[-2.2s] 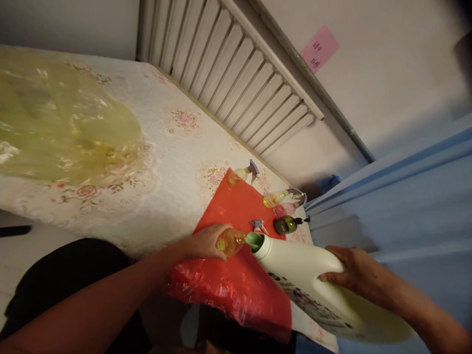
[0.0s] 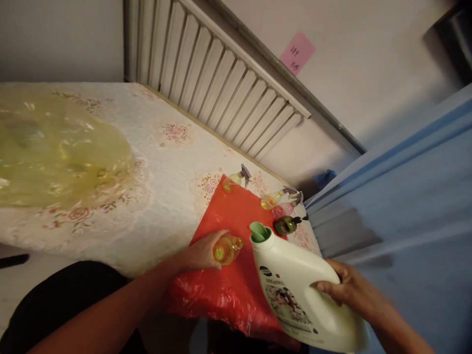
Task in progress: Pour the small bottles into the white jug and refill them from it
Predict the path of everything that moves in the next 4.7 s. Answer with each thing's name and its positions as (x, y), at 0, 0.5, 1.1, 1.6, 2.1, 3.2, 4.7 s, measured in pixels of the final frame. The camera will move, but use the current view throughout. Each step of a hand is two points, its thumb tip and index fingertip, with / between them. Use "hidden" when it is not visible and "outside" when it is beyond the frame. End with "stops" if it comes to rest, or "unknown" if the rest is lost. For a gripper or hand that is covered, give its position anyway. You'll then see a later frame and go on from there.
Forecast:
white detergent jug with green spout: (302, 293) (281, 242) (258, 221) (251, 221) stops
small clear yellow bottle: (226, 250) (225, 250) (225, 252) (224, 252) (223, 252) (232, 271) (237, 268)
left hand: (220, 268)/(229, 231) (221, 266)/(228, 234) (219, 270)/(230, 240) (217, 271)/(229, 238) (218, 269)/(231, 238) (201, 241)/(214, 227) (237, 283)/(238, 252)
right hand: (312, 283)/(309, 279) (296, 247)/(300, 251) (269, 232)/(271, 236) (260, 237)/(262, 236) (235, 259)/(244, 246) (242, 268)/(244, 261) (264, 233)/(265, 232)

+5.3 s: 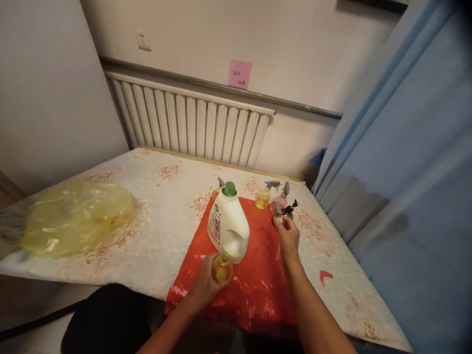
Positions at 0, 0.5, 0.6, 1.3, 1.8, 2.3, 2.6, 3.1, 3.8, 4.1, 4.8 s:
gray trigger spray head with tube: (278, 210) (266, 213) (260, 214) (220, 249) (220, 254) (225, 251) (222, 253) (222, 252) (223, 253) (223, 253) (227, 252)
right hand: (276, 219)/(276, 218) (263, 225)/(266, 218) (257, 225)/(260, 219) (224, 255)/(226, 246) (223, 262)/(224, 253) (225, 259)/(226, 249) (224, 262)/(224, 250) (224, 262)/(225, 253) (223, 266)/(224, 257) (224, 264)/(223, 253) (218, 278)/(224, 255)

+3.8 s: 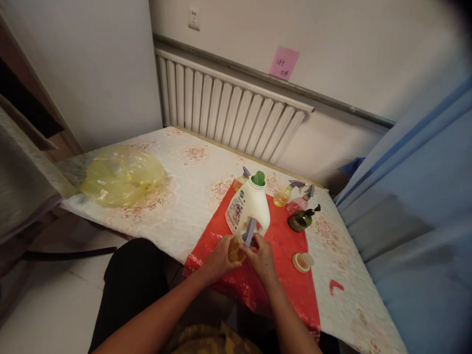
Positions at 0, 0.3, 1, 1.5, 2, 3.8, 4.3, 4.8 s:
small clear yellow bottle: (237, 250) (237, 250) (238, 250) (235, 254) (244, 269) (281, 204) (284, 204) (285, 207)
gray trigger spray head with tube: (250, 232) (250, 232) (251, 234) (250, 233) (263, 246) (297, 190) (300, 191) (300, 194)
left hand: (240, 262)/(238, 238) (240, 262)/(238, 239) (240, 259)/(238, 235) (206, 257)/(210, 254) (202, 258)/(208, 256) unknown
right hand: (242, 246)/(243, 238) (243, 244)/(243, 235) (234, 255)/(241, 237) (231, 255)/(240, 240) (241, 273)/(247, 259) (284, 200)/(287, 200) (284, 205)/(292, 203) (276, 236)/(276, 229)

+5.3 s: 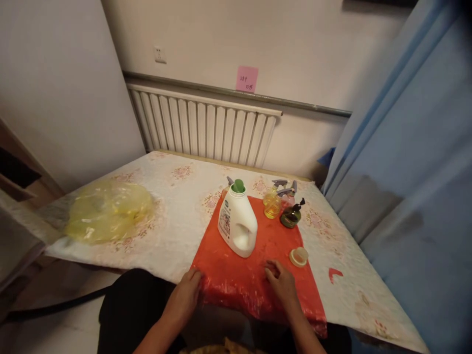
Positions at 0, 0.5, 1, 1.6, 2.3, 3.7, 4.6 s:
left hand: (200, 282)/(207, 279) (206, 295)/(213, 289) (210, 296)/(216, 288) (208, 306)/(208, 310) (200, 298)/(202, 304) (196, 295)/(196, 298) (196, 275)/(195, 286)
right hand: (269, 268)/(265, 262) (258, 295)/(255, 286) (258, 311)/(250, 298) (267, 305)/(263, 299) (266, 310)/(262, 307) (259, 310)/(257, 315) (258, 284)/(257, 288)

